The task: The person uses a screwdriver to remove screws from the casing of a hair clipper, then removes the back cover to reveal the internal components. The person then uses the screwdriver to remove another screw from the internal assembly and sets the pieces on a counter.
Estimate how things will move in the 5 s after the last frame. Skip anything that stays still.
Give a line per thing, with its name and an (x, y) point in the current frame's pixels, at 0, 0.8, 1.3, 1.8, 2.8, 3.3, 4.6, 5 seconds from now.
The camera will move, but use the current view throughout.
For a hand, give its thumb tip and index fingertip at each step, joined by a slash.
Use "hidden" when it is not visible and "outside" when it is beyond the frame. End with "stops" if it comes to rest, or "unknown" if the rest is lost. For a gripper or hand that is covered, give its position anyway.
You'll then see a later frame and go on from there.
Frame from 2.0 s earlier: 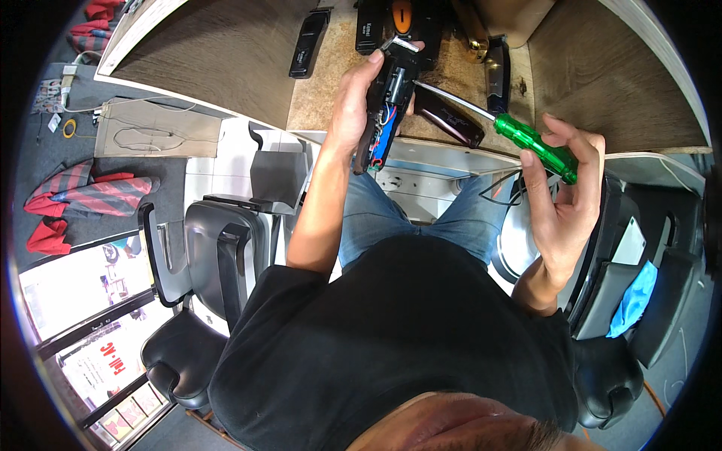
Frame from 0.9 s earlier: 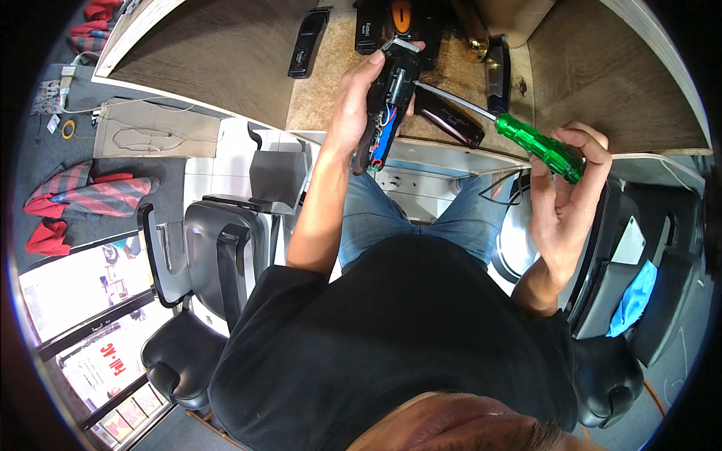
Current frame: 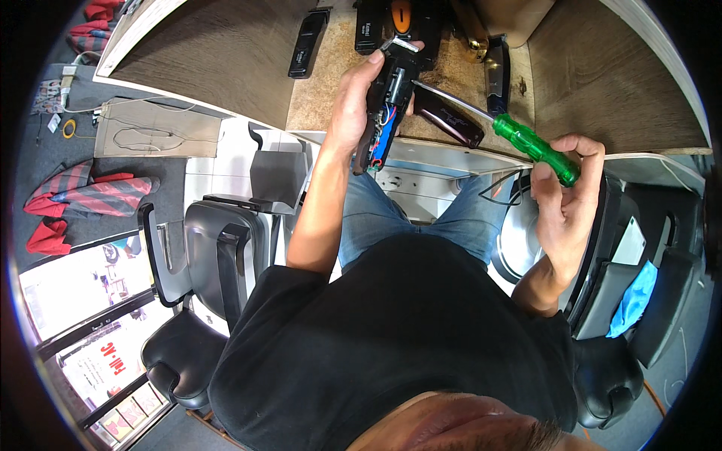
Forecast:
left hand: (371, 51)/(412, 43) (376, 52)/(415, 45) (376, 58)/(417, 55) (376, 53)/(415, 45) (373, 52)/(412, 46) (377, 57)/(418, 54) (378, 57)/(420, 57) (373, 52)/(414, 45)
right hand: (537, 164)/(556, 145) (530, 159)/(551, 143) (528, 162)/(558, 147) (522, 164)/(549, 146) (520, 161)/(547, 151) (530, 160)/(556, 148) (532, 157)/(564, 126) (527, 160)/(545, 144)

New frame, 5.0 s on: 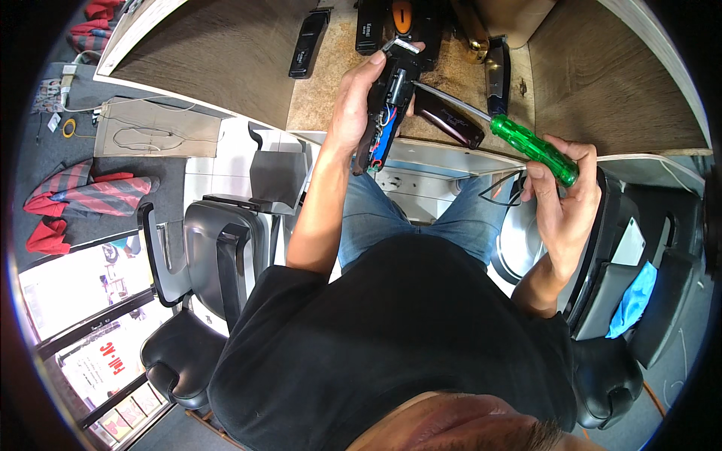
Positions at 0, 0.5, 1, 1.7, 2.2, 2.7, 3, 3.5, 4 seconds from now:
black hair clipper body with blue battery: (388, 106) (387, 106) (387, 107) (378, 101) (370, 99) (358, 96) (357, 96) (356, 95) (351, 97)
green-handled screwdriver: (499, 125) (499, 130) (496, 134) (508, 136) (491, 172) (472, 148) (473, 148) (477, 155) (495, 171)
maroon clipper cover: (449, 118) (449, 118) (449, 118) (449, 118) (449, 118) (434, 109) (433, 107) (433, 116) (447, 122)
left hand: (373, 52)/(414, 46) (376, 56)/(417, 54) (374, 53)/(415, 45) (350, 50)/(401, 41) (331, 47)/(386, 32) (314, 47)/(369, 28) (312, 49)/(368, 28) (305, 51)/(365, 28) (303, 55)/(358, 32)
right hand: (526, 160)/(545, 144) (539, 154)/(544, 172) (522, 157)/(527, 166) (518, 163)/(505, 161) (480, 163)/(488, 146) (470, 144)/(480, 118) (468, 147)/(477, 122) (462, 147)/(476, 123) (473, 154)/(492, 145)

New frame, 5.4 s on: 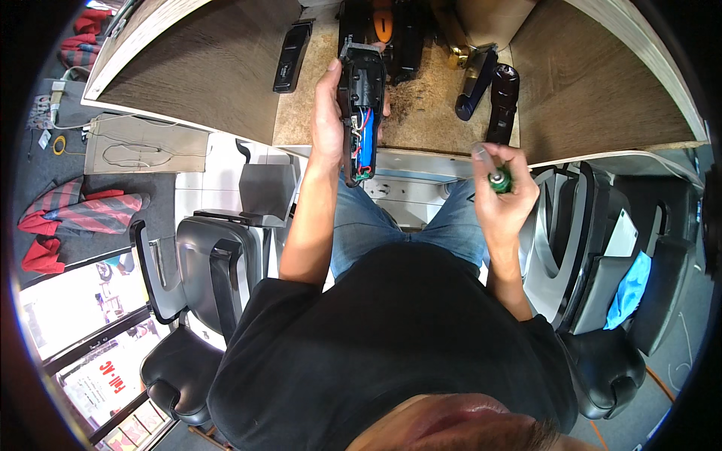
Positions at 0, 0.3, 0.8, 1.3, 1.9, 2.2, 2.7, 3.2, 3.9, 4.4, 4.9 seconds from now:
green-handled screwdriver: (496, 178) (464, 178) (483, 132) (461, 113) (520, 149) (500, 158) (495, 169) (495, 166) (495, 169) (501, 164) (498, 163)
maroon clipper cover: (503, 104) (503, 104) (504, 94) (507, 89) (504, 95) (504, 98) (502, 100) (501, 106) stops
right hand: (474, 152)/(485, 151) (443, 157)/(456, 158) (455, 119)/(462, 110) (440, 110)/(445, 101) (484, 121)/(484, 118) (473, 137)/(477, 124) (481, 156)/(492, 136) (481, 156)/(490, 142) stops

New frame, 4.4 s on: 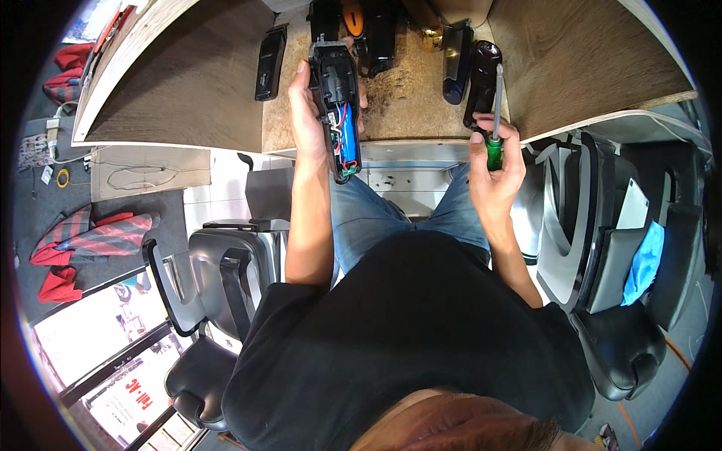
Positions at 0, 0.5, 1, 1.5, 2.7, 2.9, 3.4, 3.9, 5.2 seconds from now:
green-handled screwdriver: (494, 143) (491, 142) (492, 137) (497, 135) (508, 153) (508, 152) (523, 165) (536, 177) (488, 146)
maroon clipper cover: (482, 85) (482, 85) (482, 85) (484, 88) (488, 102) (488, 97) (494, 103) (475, 117) (411, 78)
right hand: (475, 139)/(484, 127) (475, 136)/(481, 127) (475, 136)/(493, 127) (478, 131)/(490, 119) (470, 145)/(487, 138) (472, 141)/(490, 137) (482, 154)/(509, 151) (501, 166)/(525, 156) (456, 145)/(464, 144)

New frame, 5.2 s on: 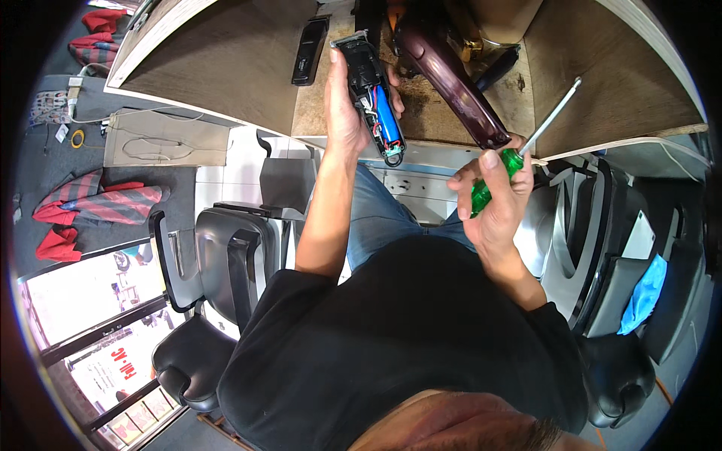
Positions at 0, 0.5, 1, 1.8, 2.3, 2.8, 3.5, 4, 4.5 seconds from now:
green-handled screwdriver: (516, 158) (466, 139) (457, 145) (465, 143) (471, 141) (457, 128) (444, 127) (437, 127) (433, 131)
maroon clipper cover: (451, 83) (411, 75) (410, 86) (409, 84) (410, 85) (412, 87) (394, 87) (390, 88) (386, 89)
left hand: (321, 54)/(384, 70) (368, 61)/(369, 52) (368, 66)/(355, 33) (369, 66)/(357, 32) (381, 70)/(359, 31) (376, 62)/(365, 39) (324, 53)/(381, 43) (329, 54)/(377, 49) (334, 55)/(379, 55)
right hand: (486, 153)/(493, 153) (451, 130)/(450, 130) (446, 140)/(440, 143) (445, 141)/(444, 137) (429, 141)/(452, 116) (430, 133)/(451, 114) (416, 135)/(438, 110) (408, 136)/(431, 114) (403, 139)/(428, 117)

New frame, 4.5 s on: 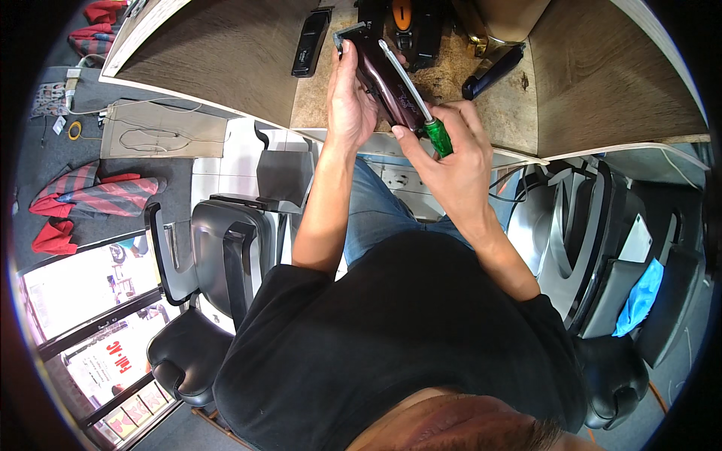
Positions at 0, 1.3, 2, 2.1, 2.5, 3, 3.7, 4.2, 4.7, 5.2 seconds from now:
black hair clipper body with blue battery: (369, 87) (362, 89) (367, 92) (370, 92) (367, 92) (367, 92) (380, 93) (392, 93) stops
green-handled screwdriver: (433, 126) (484, 102) (487, 98) (488, 105) (475, 103) (460, 100) (481, 90) (460, 85) stops
maroon clipper cover: (387, 83) (370, 95) (370, 98) (373, 99) (369, 98) (370, 99) (379, 107) (391, 116) stops
left hand: (334, 48)/(380, 48) (346, 50)/(381, 57) (358, 55)/(390, 63) (362, 58)/(390, 64) (361, 59)/(385, 67) (362, 65)/(385, 64) (387, 81)/(388, 31) (417, 97)/(410, 54) (418, 99)/(411, 52) (416, 86)/(413, 53)
right hand: (403, 134)/(428, 113) (458, 98)/(462, 89) (465, 90)/(470, 100) (459, 97)/(470, 108) (459, 95)/(463, 91) (449, 95)/(453, 93) (446, 75)/(454, 80) (424, 68)/(430, 70) (424, 70)/(436, 69) (418, 72)/(433, 69)

